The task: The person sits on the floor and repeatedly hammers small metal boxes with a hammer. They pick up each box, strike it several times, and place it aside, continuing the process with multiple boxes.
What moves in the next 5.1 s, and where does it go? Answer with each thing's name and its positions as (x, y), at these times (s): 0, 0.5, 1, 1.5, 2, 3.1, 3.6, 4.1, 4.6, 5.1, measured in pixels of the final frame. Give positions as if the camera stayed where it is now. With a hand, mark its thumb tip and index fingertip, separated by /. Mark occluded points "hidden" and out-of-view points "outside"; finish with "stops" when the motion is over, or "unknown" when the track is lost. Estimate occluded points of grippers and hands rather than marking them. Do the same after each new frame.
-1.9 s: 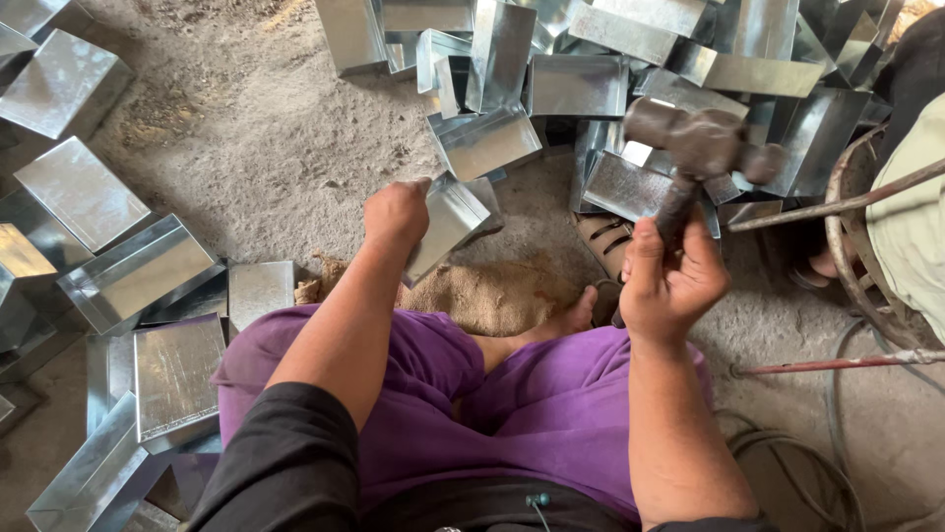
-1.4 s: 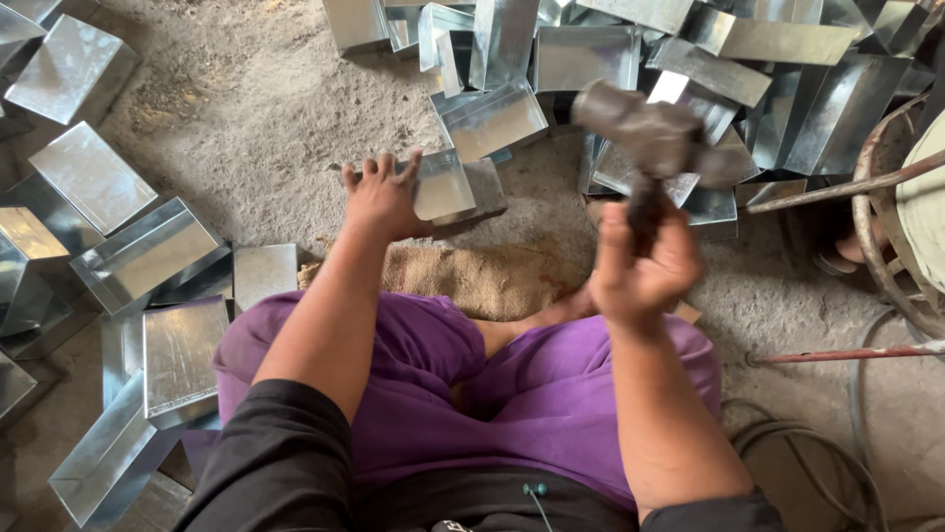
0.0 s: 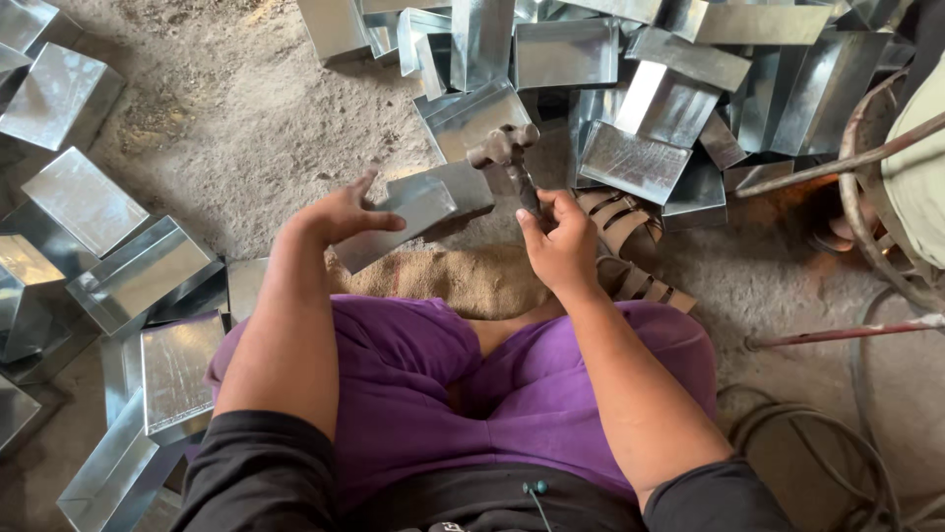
ball-peen hammer: (518, 174) (522, 168) (553, 153) (486, 99) (596, 103) (529, 148) (493, 190) (531, 151) (616, 149) (524, 170)
open sheet-metal box: (396, 219) (413, 192) (464, 180) (471, 173) (418, 183) (409, 186) (405, 183) (392, 181) (402, 184) (405, 185)
left hand: (403, 229)/(368, 167) (414, 185)/(376, 147) (429, 186)/(423, 150) (438, 185)/(426, 154) (430, 172)/(444, 147) (432, 183)/(407, 141) (431, 182)/(414, 137) (429, 206)/(368, 136) (417, 234)/(398, 143) (418, 232)/(397, 145)
right hand: (522, 212)/(534, 197) (527, 207)/(535, 189) (563, 201)/(580, 161) (487, 151)/(492, 140) (596, 170)/(615, 138) (535, 187)/(544, 164) (507, 215)/(512, 195) (535, 189)/(542, 172) (593, 215)/(610, 203) (527, 207)/(537, 190)

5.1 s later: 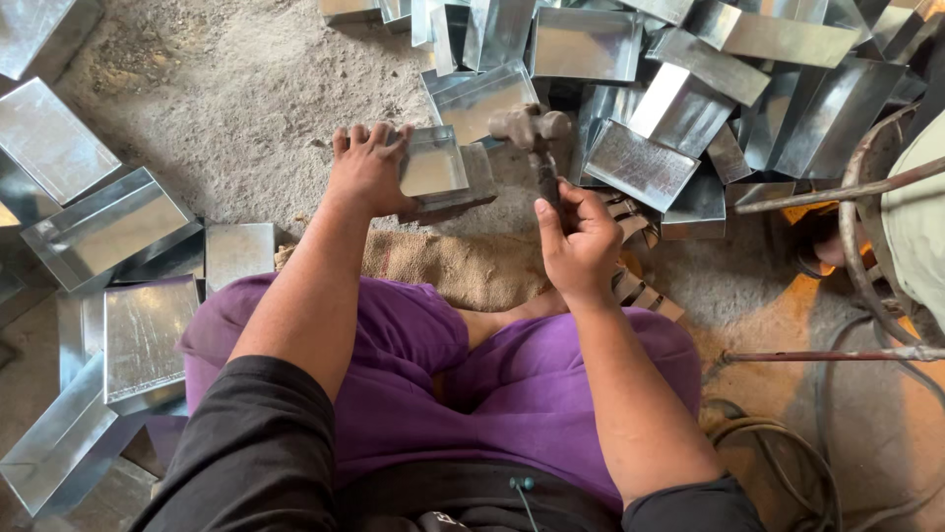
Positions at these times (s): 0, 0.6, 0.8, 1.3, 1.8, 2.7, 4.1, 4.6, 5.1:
ball-peen hammer: (542, 166) (754, 180) (511, 177) (545, 170) (570, 156) (565, 98) (543, 153) (494, 164) (598, 131)
open sheet-metal box: (411, 166) (393, 194) (391, 191) (427, 184) (459, 160) (473, 174) (413, 174) (418, 167) (460, 161)
left hand: (418, 215)/(407, 123) (407, 177)/(392, 202) (407, 175)/(389, 179) (447, 193)/(412, 130) (416, 149)/(426, 125) (436, 149)/(443, 134) (425, 170)/(422, 125) (435, 174)/(418, 124) (462, 231)/(440, 114)
right hand: (539, 203)/(551, 188) (677, 217)/(690, 205) (514, 201)/(528, 183) (547, 205)/(559, 190) (562, 204)/(584, 170) (559, 146)/(578, 104) (539, 196)/(554, 176) (498, 197)/(509, 174) (585, 180)/(604, 159)

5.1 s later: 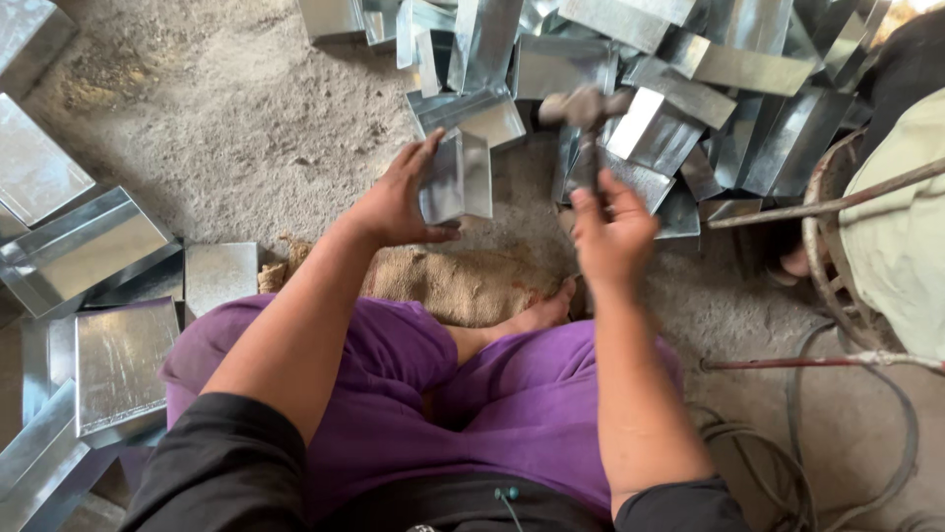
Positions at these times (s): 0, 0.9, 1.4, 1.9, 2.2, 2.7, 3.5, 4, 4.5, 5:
ball-peen hammer: (589, 148) (540, 166) (545, 166) (534, 177) (558, 158) (500, 197) (487, 191) (555, 184) (557, 175) (500, 209)
open sheet-metal box: (453, 177) (456, 187) (400, 197) (399, 197) (401, 184) (404, 178) (418, 199) (438, 191) (432, 167) (401, 153)
left hand: (456, 247)/(433, 131) (450, 242)/(444, 138) (433, 249)/(415, 149) (459, 232)/(415, 146) (427, 228)/(392, 138) (426, 226)/(391, 135) (423, 255)/(425, 155) (440, 242)/(423, 140) (438, 186)/(451, 141) (406, 182)/(418, 120)
right hand: (577, 195)/(596, 175) (543, 201)/(554, 177) (546, 201)/(558, 180) (536, 206)/(549, 180) (559, 197)/(571, 172) (513, 226)/(521, 197) (488, 212)/(494, 194) (547, 197)/(561, 183) (553, 188)/(561, 178) (498, 226)/(507, 204)

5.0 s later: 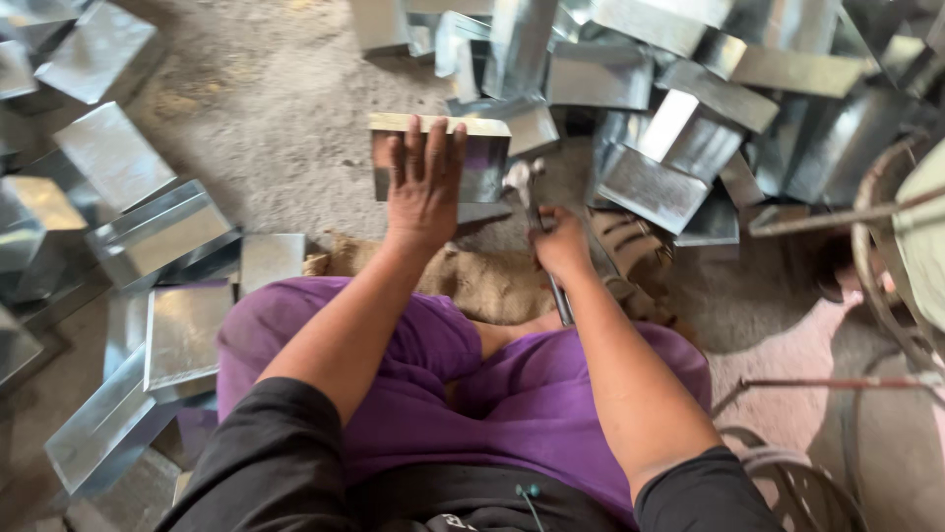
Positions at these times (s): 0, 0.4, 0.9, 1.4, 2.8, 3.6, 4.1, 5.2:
ball-peen hammer: (534, 216) (505, 230) (518, 276) (496, 256) (509, 222) (499, 230) (600, 157) (563, 188)
open sheet-metal box: (439, 158) (435, 158) (488, 207) outside hidden hidden hidden hidden
open sheet-metal box: (186, 338) (186, 338) (186, 338) hidden (191, 338) (403, 163) (464, 171) (407, 193)
left hand: (443, 186)/(455, 127) (443, 181)/(445, 118) (479, 263)/(486, 164) outside (244, 283)/(169, 245) (393, 160)/(392, 133) (421, 166)/(423, 146) (447, 237)/(414, 148)
right hand: (531, 232)/(541, 211) (496, 254)/(514, 221) (494, 246)/(493, 243) (484, 255)/(503, 211) (514, 250)/(541, 200) (489, 248)/(494, 245) (584, 209)/(600, 180) (553, 221)/(556, 212)

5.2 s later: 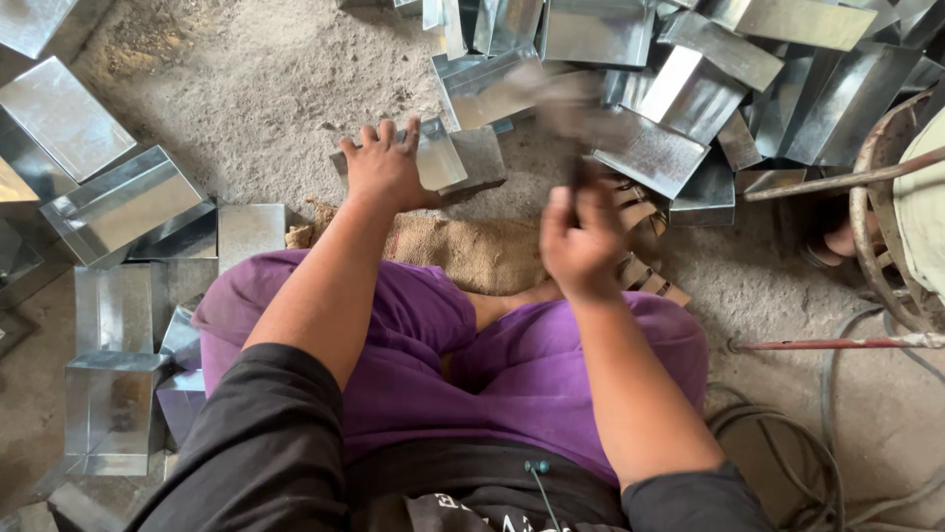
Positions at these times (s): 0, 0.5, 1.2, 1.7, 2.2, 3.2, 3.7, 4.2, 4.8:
ball-peen hammer: (573, 155) (571, 142) (530, 159) (530, 170) (820, 182) (706, 139) (531, 142) (573, 144) (574, 142)
open sheet-metal box: (406, 163) (419, 163) (405, 190) (419, 178) (449, 122) (418, 181) (401, 175) (431, 170) (463, 143)
left hand: (446, 209)/(410, 114) (449, 202)/(406, 99) (435, 165)/(372, 120) (443, 178)/(378, 94) (462, 178)/(406, 84) (431, 172)/(392, 107) (423, 162)/(375, 115) (458, 185)/(410, 101) (425, 120)/(426, 101)
right hand: (562, 190)/(565, 181) (566, 191)/(583, 153) (534, 202)/(546, 165) (544, 218)/(552, 180) (714, 204)/(722, 187) (665, 194)/(710, 153) (531, 189)/(547, 159) (563, 194)/(577, 162) (573, 196)/(596, 158)

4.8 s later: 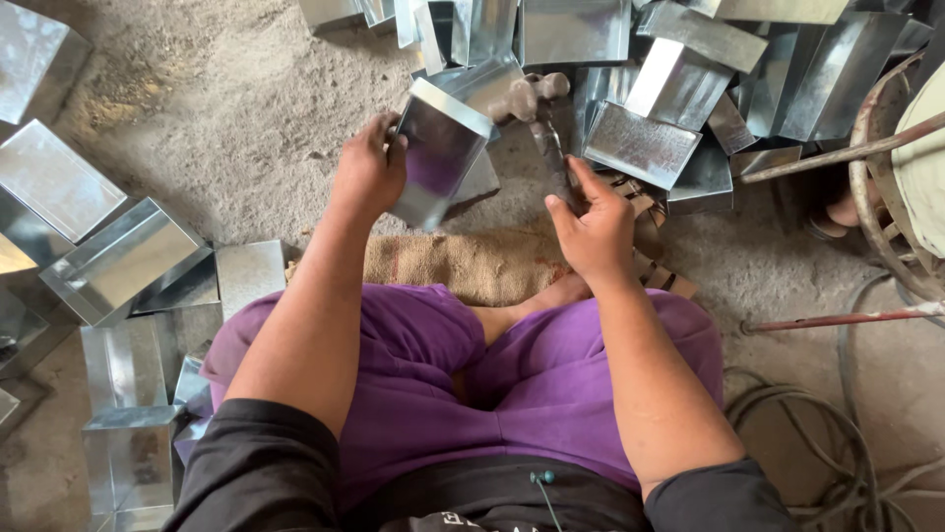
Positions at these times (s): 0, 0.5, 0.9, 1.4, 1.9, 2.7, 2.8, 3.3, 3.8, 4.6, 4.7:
ball-peen hammer: (546, 142) (589, 128) (572, 124) (690, 136) (563, 128) (590, 157) (587, 170) (489, 202) (495, 189) (525, 177) (558, 143)
open sheet-metal box: (437, 154) (443, 160) (464, 158) (471, 155) (465, 160) (412, 150) (413, 154) (410, 158) (403, 157) (449, 163) (468, 167)
left hand: (396, 135)/(396, 116) (409, 153)/(411, 134) (430, 168)/(415, 132) (434, 164)/(422, 136) (427, 164)/(413, 133) (379, 152)/(377, 144) (376, 151)/(374, 144) (375, 161)/(372, 143) (377, 182)/(362, 116) (416, 146)/(409, 146) (432, 163)/(424, 148)
right hand: (551, 196)/(570, 156) (580, 181)/(598, 143) (576, 188)/(597, 141) (653, 125)/(657, 131) (566, 197)/(583, 151) (576, 232)/(601, 206) (566, 236)/(587, 215) (510, 245)/(519, 222) (515, 231)/(521, 206) (536, 224)/(545, 190) (567, 205)/(581, 167)

